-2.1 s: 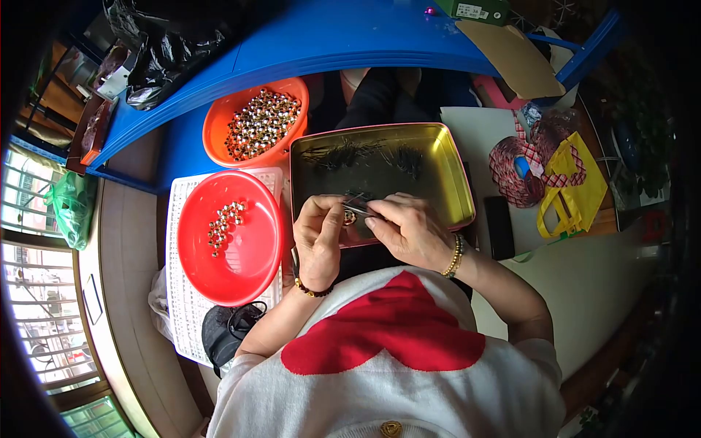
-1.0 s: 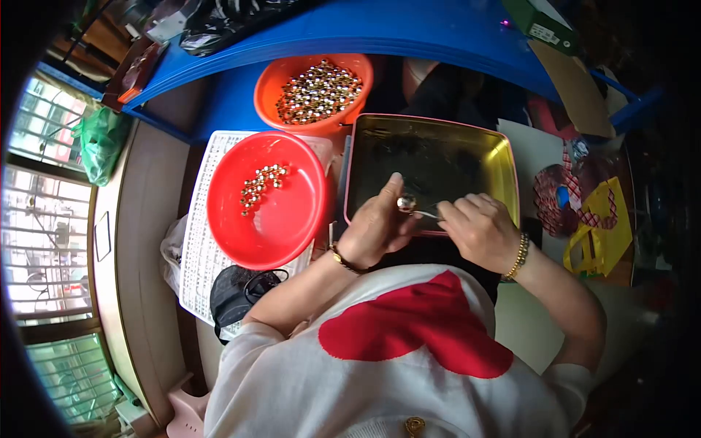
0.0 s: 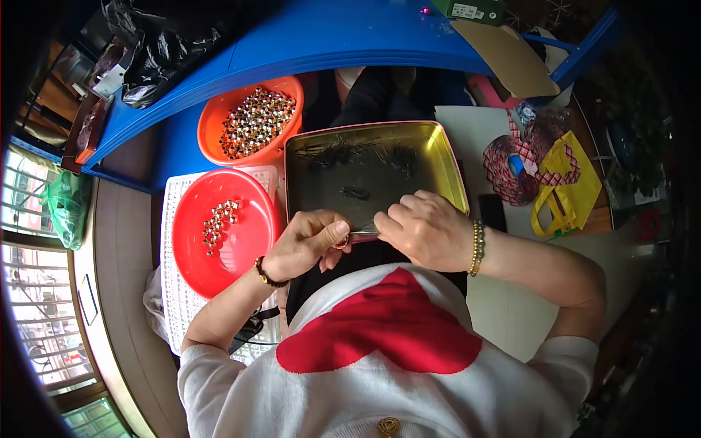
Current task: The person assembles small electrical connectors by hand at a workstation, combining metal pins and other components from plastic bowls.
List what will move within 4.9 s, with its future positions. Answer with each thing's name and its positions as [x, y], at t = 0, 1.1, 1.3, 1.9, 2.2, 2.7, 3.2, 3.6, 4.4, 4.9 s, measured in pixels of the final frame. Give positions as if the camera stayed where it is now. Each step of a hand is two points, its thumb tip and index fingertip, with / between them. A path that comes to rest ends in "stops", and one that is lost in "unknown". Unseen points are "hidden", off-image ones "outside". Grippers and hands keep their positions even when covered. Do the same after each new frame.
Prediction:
small pink-handled pliers: [372, 231] [405, 171] [403, 172] [371, 170] [377, 175] [356, 177] [358, 189] [359, 227] [358, 249] [358, 224]
shiny metal bead: [342, 240] [269, 138] hidden hidden hidden hidden hidden hidden hidden hidden
shiny metal bead: hidden hidden hidden hidden hidden [319, 203] [343, 209] [351, 244] [350, 255] [322, 222]
left hand: [345, 222]/[350, 235] [253, 128]/[273, 134] [221, 120]/[228, 127] [215, 246]/[206, 246] [233, 236]/[223, 236] [312, 202]/[316, 188] [338, 211]/[341, 196] [346, 243]/[351, 234] [351, 256]/[350, 245] [304, 207]/[317, 204]
right hand: [387, 237]/[389, 227] [408, 183]/[410, 177] [411, 182]/[414, 177] [379, 177]/[383, 171] [383, 181]/[387, 178] [348, 191]/[357, 188] [352, 199]/[361, 195] [358, 239]/[369, 232] [362, 252]/[371, 247] [373, 233]/[368, 221]

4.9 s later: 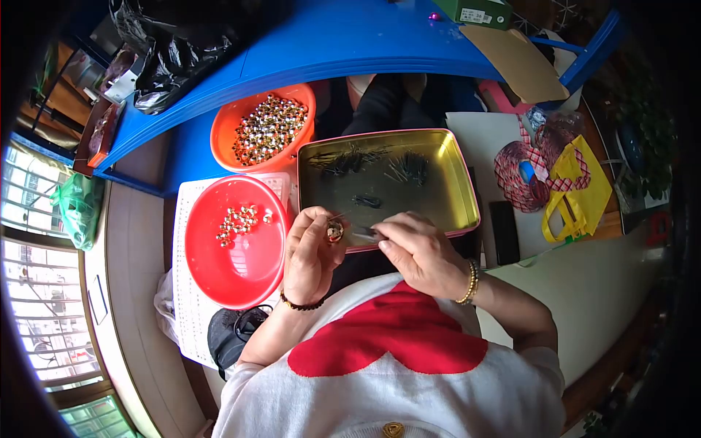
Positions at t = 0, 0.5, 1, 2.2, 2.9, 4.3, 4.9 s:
small pink-handled pliers: [369, 233] [361, 228] [369, 246] [357, 242] [366, 226] [380, 225] [383, 222]
shiny metal bead: [334, 231] [346, 232] [355, 244] [343, 247] [345, 231] [358, 222] [358, 214]
left hand: [317, 216]/[329, 213] [336, 224]/[338, 217] [345, 240]/[351, 231] [331, 240]/[338, 232] [330, 226]/[352, 214] [368, 229]/[359, 204] [362, 223]/[365, 209]
right hand: [384, 242]/[379, 230] [373, 240]/[368, 224] [376, 260]/[376, 245] [371, 255]/[361, 224] [378, 237]/[373, 214] [390, 233]/[398, 241] [401, 232]/[396, 216]

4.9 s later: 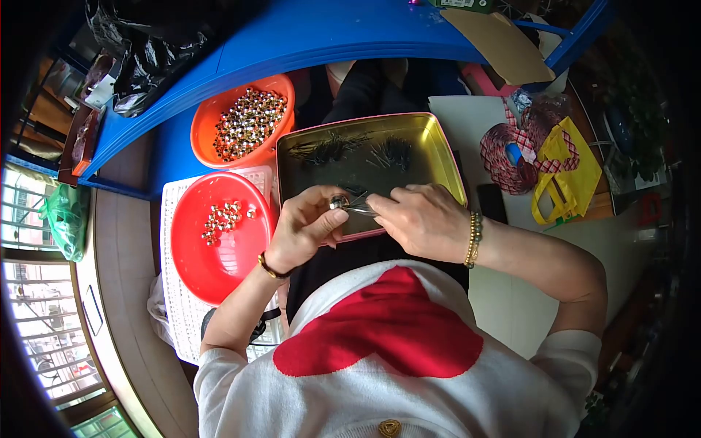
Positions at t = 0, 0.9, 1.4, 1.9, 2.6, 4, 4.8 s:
small pink-handled pliers: [365, 210] [371, 217] [382, 161] [372, 162] [359, 164] [362, 162] [402, 184]
shiny metal bead: [338, 204] [340, 222] [301, 192] [240, 133] hidden hidden hidden
shiny metal bead: hidden hidden hidden hidden hidden [340, 191] [349, 224]
left hand: [343, 212]/[346, 198] [348, 229]/[347, 221] [284, 182]/[310, 188] [222, 123]/[258, 127] [224, 222]/[211, 222] [333, 192]/[336, 178] [343, 217]/[355, 216]
right hand: [385, 220]/[379, 204] [365, 224]/[360, 213] [388, 172]/[391, 166] [379, 169]/[384, 171] [376, 171]/[377, 171] [350, 169]/[350, 182] [383, 210]/[382, 174]

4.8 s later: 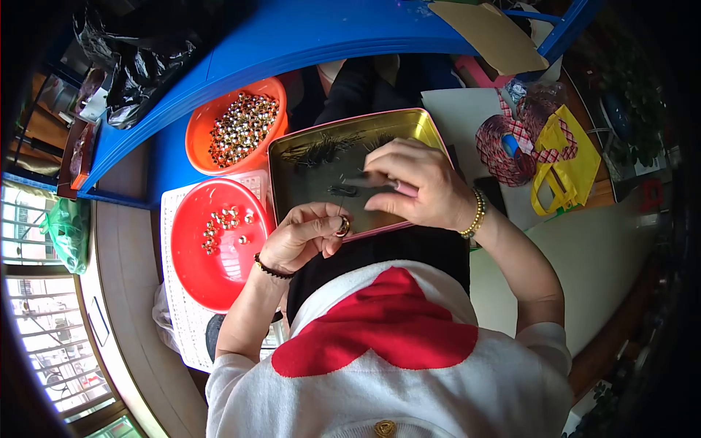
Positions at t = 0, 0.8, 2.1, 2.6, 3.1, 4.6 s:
small pink-handled pliers: [392, 184] [358, 209] [347, 216] [346, 219] [354, 218] [352, 207]
shiny metal bead: [342, 226] [345, 221] [328, 216] [332, 225] [337, 227] [319, 212]
left hand: [335, 219]/[348, 218] [330, 215]/[347, 206] [309, 205]/[321, 199] [319, 218]/[327, 210] [320, 222]/[335, 211] [295, 201]/[333, 209]
right hand: [374, 210]/[370, 175] [355, 218]/[360, 210] [362, 222]/[356, 206] [362, 229]/[357, 208] [365, 227]/[362, 206] [368, 213]/[369, 205]

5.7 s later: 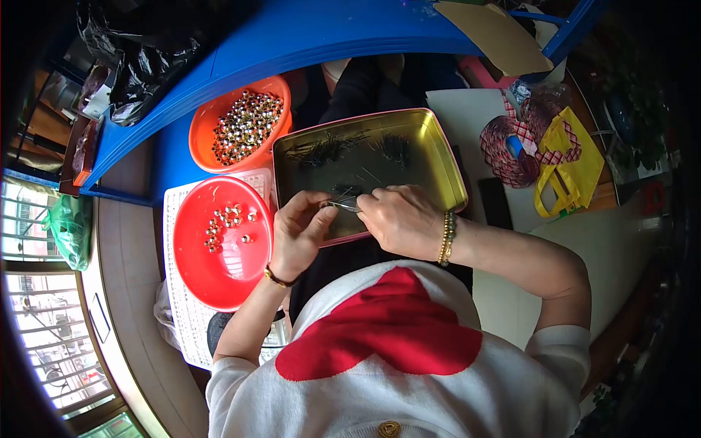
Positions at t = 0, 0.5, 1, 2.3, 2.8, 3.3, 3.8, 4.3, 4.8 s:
small pink-handled pliers: [350, 207] [374, 189] [351, 202] [374, 145] [343, 167] [347, 170] [370, 181] [350, 210] [352, 189]
shiny metal bead: hidden hidden hidden [229, 213] [316, 200] [324, 204] [330, 218] [340, 223] [324, 209]
left hand: [333, 210]/[332, 202] [331, 210]/[339, 199] [339, 213]/[344, 207] [225, 217]/[224, 216] [316, 205]/[314, 191] [328, 209]/[324, 198] [323, 215]/[330, 206] [328, 218]/[339, 207] [320, 207]/[322, 201]
right hand: [365, 216]/[374, 212] [364, 209]/[368, 199] [351, 211]/[361, 207] [373, 162]/[371, 161] [336, 183]/[329, 178] [339, 188]/[334, 185] [356, 205]/[359, 178] [352, 220]/[361, 213] [361, 195]/[361, 188]

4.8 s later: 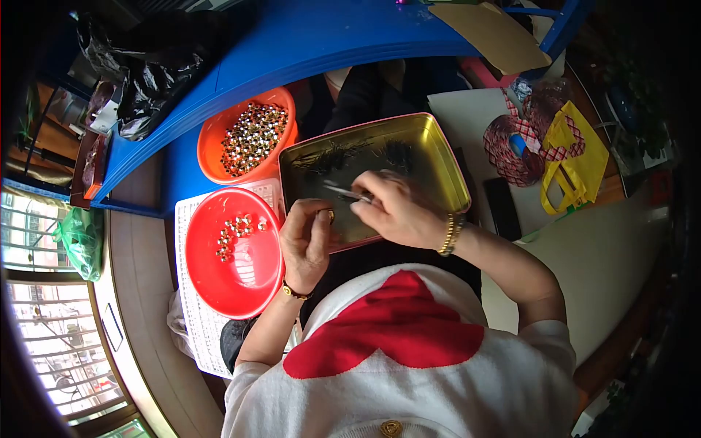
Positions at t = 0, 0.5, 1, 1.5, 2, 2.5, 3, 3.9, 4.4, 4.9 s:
small pink-handled pliers: [355, 196] [355, 211] [345, 212] [351, 213] [352, 215] [357, 211] [349, 213] [357, 200] [381, 172] [374, 173]
shiny metal bead: [329, 216] [320, 216] [326, 216] [334, 220] [324, 212] [322, 211] [326, 214] [345, 233] hidden hidden
left hand: [325, 214]/[327, 209] [301, 204]/[314, 204] [316, 207]/[323, 198] [318, 210]/[335, 204] [326, 214]/[328, 206] [311, 211]/[323, 202] [331, 219]/[332, 216] [354, 241]/[353, 225] [245, 129]/[260, 149] [240, 230]/[240, 232]
right hand: [364, 201]/[363, 195] [371, 219]/[360, 203] [356, 221]/[352, 204] [369, 223]/[363, 206] [371, 223]/[367, 212] [374, 219]/[378, 213] [375, 221]/[371, 208] [352, 217]/[362, 213] [388, 178]/[386, 159] [386, 181]/[384, 178]

